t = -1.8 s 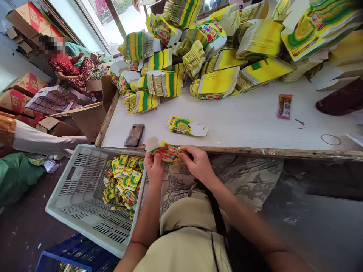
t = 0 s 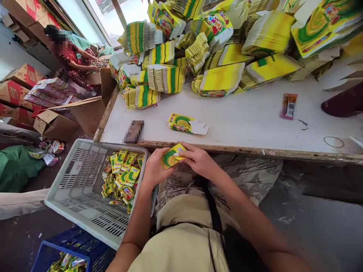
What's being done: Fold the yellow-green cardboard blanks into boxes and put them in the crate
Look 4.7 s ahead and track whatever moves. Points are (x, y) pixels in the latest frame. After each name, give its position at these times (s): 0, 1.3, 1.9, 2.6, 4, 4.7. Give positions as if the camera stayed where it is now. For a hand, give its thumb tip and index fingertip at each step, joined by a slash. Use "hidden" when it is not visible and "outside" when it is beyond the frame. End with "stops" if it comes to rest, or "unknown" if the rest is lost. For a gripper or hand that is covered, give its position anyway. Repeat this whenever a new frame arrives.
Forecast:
yellow-green cardboard box: (185, 124) (184, 124) (185, 125) (186, 122) (167, 152) (175, 155)
heap of folded yellow-green boxes: (121, 178) (120, 177) (122, 182) (122, 176) (113, 177) (113, 177)
left hand: (174, 165)/(171, 150) (145, 177)/(147, 170) (136, 181)/(133, 173) (123, 180)/(119, 176) (156, 152)/(162, 145) (186, 168)/(174, 145)
right hand: (180, 158)/(173, 155) (188, 133)/(193, 120) (187, 137)/(194, 120) (185, 135)/(197, 119) (177, 157)/(178, 155) (183, 155)/(186, 137)

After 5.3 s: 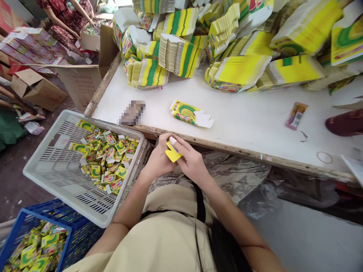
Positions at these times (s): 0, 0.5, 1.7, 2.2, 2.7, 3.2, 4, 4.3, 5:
yellow-green cardboard box: (188, 113) (188, 113) (146, 141) (156, 141) (161, 141) (162, 141) (170, 142) (179, 148) (175, 154)
left hand: (176, 157)/(177, 139) (172, 157)/(171, 141) (139, 135)/(151, 133) (152, 143)/(162, 128) unknown
right hand: (176, 153)/(170, 138) (177, 156)/(172, 150) (160, 163)/(164, 156) (165, 154)/(170, 145) (164, 155)/(173, 141) (159, 161)/(166, 146) (187, 146)/(176, 149) (185, 148)/(193, 129) (181, 155)/(173, 145)

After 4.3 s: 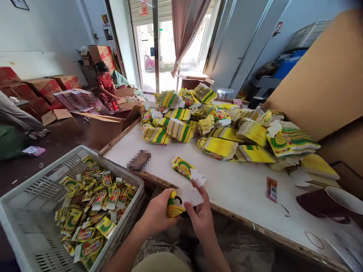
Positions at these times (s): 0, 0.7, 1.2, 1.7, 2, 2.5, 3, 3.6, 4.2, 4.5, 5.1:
yellow-green cardboard box: (180, 201) (175, 206) (173, 202) (123, 179) hidden hidden hidden hidden hidden hidden hidden
yellow-green cardboard box: (185, 169) (185, 169) (185, 169) (185, 169) (185, 167) (157, 193) (172, 192) (172, 194) (178, 189) (176, 199) (181, 202)
left hand: (179, 219)/(178, 193) (172, 213)/(172, 190) (172, 212)/(173, 194) (134, 183)/(126, 171) (160, 193)/(157, 183) (153, 183)/(160, 182) (171, 188)/(171, 186) (171, 193)/(173, 193) (165, 195)/(168, 179) (181, 218)/(176, 187) (179, 217)/(181, 196)
right hand: (185, 202)/(192, 185) (180, 210)/(174, 197) (174, 212)/(172, 205) (185, 180)/(190, 173) (189, 177)/(191, 171) (157, 220)/(165, 197) (177, 199)/(172, 194) (178, 198)/(177, 199) (186, 196)/(185, 196) (182, 207)/(180, 200) (179, 203)/(177, 186)

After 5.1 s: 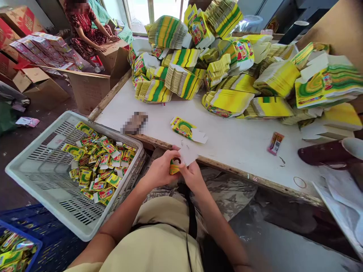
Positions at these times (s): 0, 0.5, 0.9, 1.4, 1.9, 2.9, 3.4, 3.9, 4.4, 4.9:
yellow-green cardboard box: (179, 160) (172, 155) (173, 158) (123, 144) hidden hidden hidden hidden hidden hidden
yellow-green cardboard box: (186, 129) (186, 129) (186, 129) (184, 128) (162, 147) (165, 151) (170, 159) (176, 163) (174, 156) (169, 157)
left hand: (176, 172)/(179, 154) (168, 162)/(170, 148) (171, 164)/(171, 152) (132, 150)/(122, 139) (163, 149)/(168, 140) (151, 147)/(149, 137) (172, 169)/(169, 151) (175, 170)/(176, 152) (167, 164)/(168, 150) (165, 164)/(167, 150)
right hand: (176, 162)/(175, 146) (178, 160)/(174, 148) (176, 165)/(173, 161) (185, 137)/(190, 129) (171, 158)/(176, 145) (176, 156)/(174, 156) (181, 160)/(198, 143) (176, 157)/(173, 147) (177, 160)/(177, 145) (174, 165)/(169, 160)

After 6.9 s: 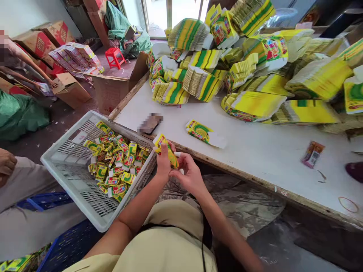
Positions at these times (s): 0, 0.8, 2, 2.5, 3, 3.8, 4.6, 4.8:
yellow-green cardboard box: (167, 151) (179, 149) (189, 160) (184, 160) (186, 160) hidden hidden hidden
yellow-green cardboard box: (202, 133) (202, 133) (202, 133) (202, 133) (202, 133) (200, 130) (175, 152) (184, 153)
right hand: (170, 171)/(175, 158) (192, 159)/(189, 157) (191, 161)/(186, 150) (187, 167)/(185, 152) (191, 166)/(185, 160) (205, 137)/(207, 131) (178, 168)/(183, 160) (194, 160)/(196, 161)

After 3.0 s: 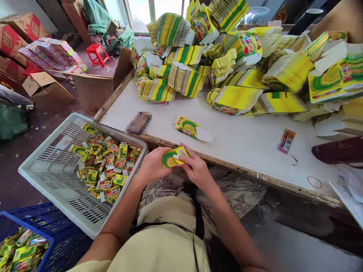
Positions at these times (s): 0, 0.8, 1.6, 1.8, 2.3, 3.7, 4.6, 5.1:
yellow-green cardboard box: (191, 128) (187, 126) (163, 150) (171, 151) (176, 158) (171, 155) hidden hidden
yellow-green cardboard box: hidden hidden (191, 128) (191, 128) (191, 128) (191, 128) (154, 149) (170, 150)
left hand: (172, 166)/(172, 151) (138, 161)/(133, 149) unknown
right hand: (179, 163)/(173, 157) (192, 133)/(194, 127) (167, 165)/(171, 157) (182, 156)/(184, 157) (182, 161)/(189, 146) (173, 160)/(178, 146) (159, 172)/(166, 154) (185, 155)/(182, 155)

